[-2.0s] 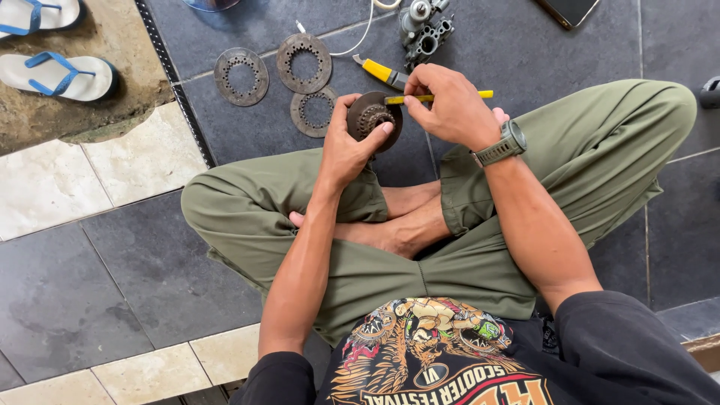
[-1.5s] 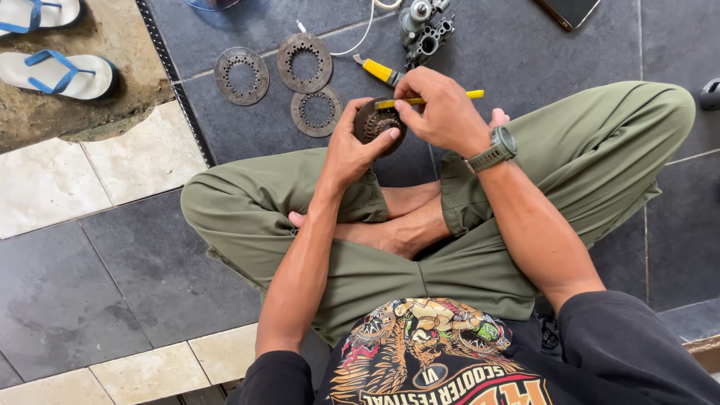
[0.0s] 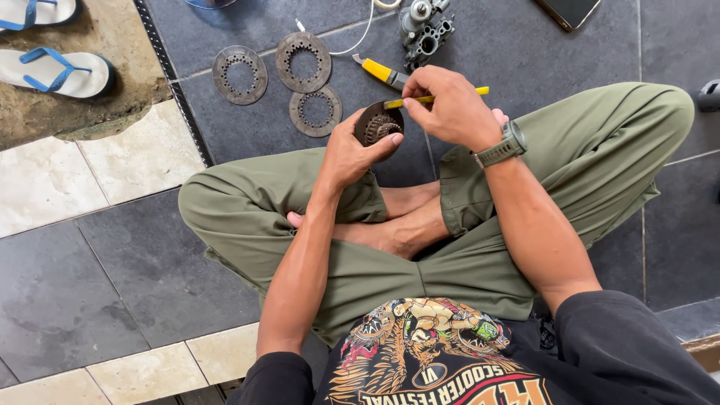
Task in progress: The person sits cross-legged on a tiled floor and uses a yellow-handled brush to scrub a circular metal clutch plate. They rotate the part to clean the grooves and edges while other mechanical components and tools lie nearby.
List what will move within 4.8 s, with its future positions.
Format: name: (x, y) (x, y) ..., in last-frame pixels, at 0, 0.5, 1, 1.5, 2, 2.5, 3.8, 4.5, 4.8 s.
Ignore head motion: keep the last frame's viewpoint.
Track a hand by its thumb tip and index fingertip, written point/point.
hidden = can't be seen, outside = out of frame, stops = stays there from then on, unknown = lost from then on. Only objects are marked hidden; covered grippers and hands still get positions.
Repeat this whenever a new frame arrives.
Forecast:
yellow-handled brush: (436, 98) (424, 102) (415, 107) (427, 103) (422, 106) (414, 109) (421, 106) stops
right hand: (408, 100)/(411, 99) (394, 106)/(397, 105) (389, 112)/(392, 109) (397, 104)/(401, 103) (394, 108)/(396, 105) (388, 112)/(388, 109) (395, 107)/(394, 104) (395, 108)/(398, 107) (400, 104)/(403, 105)

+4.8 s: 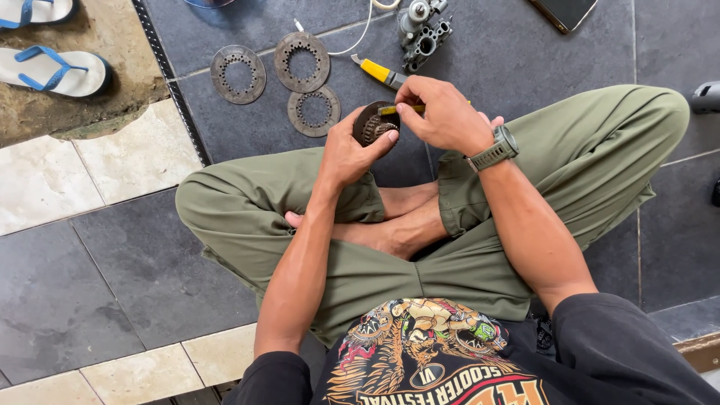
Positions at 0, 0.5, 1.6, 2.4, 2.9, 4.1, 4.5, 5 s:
left hand: (395, 131)/(384, 103) (398, 135)/(387, 109) (394, 135)/(386, 122) (393, 133)/(383, 124) (393, 136)/(385, 123) (393, 136)/(385, 125) (394, 136)/(386, 126) (393, 129)/(382, 113)

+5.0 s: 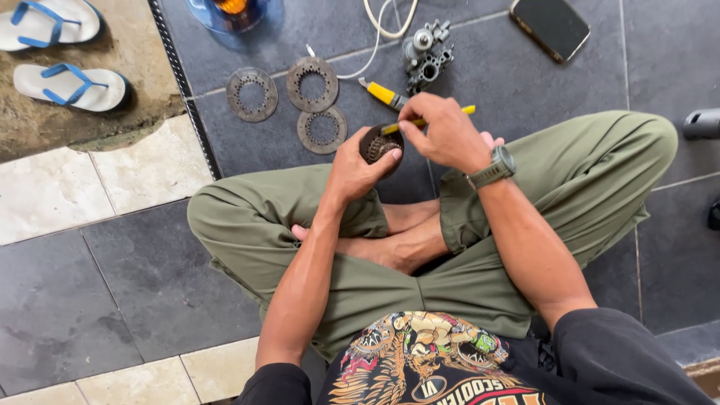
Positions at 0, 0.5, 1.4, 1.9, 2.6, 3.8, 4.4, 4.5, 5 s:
round metal clutch plate with gear hub: (381, 150) (379, 146) (378, 145) (380, 145) (378, 143) (381, 146) (378, 143) (381, 147) (362, 130)
left hand: (398, 148)/(388, 132) (396, 148)/(378, 132) (395, 145)/(379, 129) (397, 148)/(386, 127) (393, 142)/(384, 119) (399, 152)/(388, 129) (395, 147)/(383, 124) (400, 152)/(387, 128) (365, 126)/(358, 114)

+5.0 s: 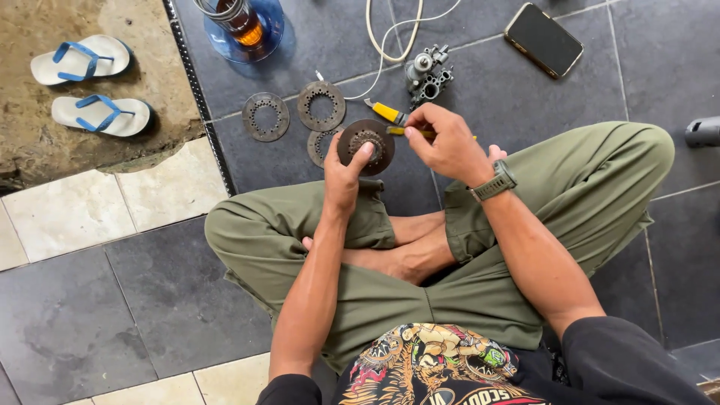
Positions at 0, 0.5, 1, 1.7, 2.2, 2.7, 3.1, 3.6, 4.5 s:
round metal clutch plate with gear hub: (366, 146) (368, 148) (368, 148) (362, 147) (367, 153) (379, 152) (379, 156) (381, 157) (384, 161)
yellow-handled brush: (432, 135) (426, 140) (420, 138) (417, 150) (416, 154) (422, 142) (424, 143) (425, 140) (426, 136)
left hand: (368, 143)/(361, 132) (377, 148)/(362, 128) (376, 149)/(360, 127) (365, 148)/(344, 130) (374, 154)/(351, 133) (393, 154)/(373, 129) (394, 160)/(377, 133) (396, 160)/(380, 132) (401, 166)/(386, 138)
right hand: (408, 131)/(409, 126) (401, 132)/(398, 129) (402, 134)/(396, 126) (398, 147)/(402, 143) (397, 149)/(403, 145) (399, 143)/(404, 138) (397, 144)/(399, 143) (399, 146)/(402, 144) (404, 147)/(404, 149)

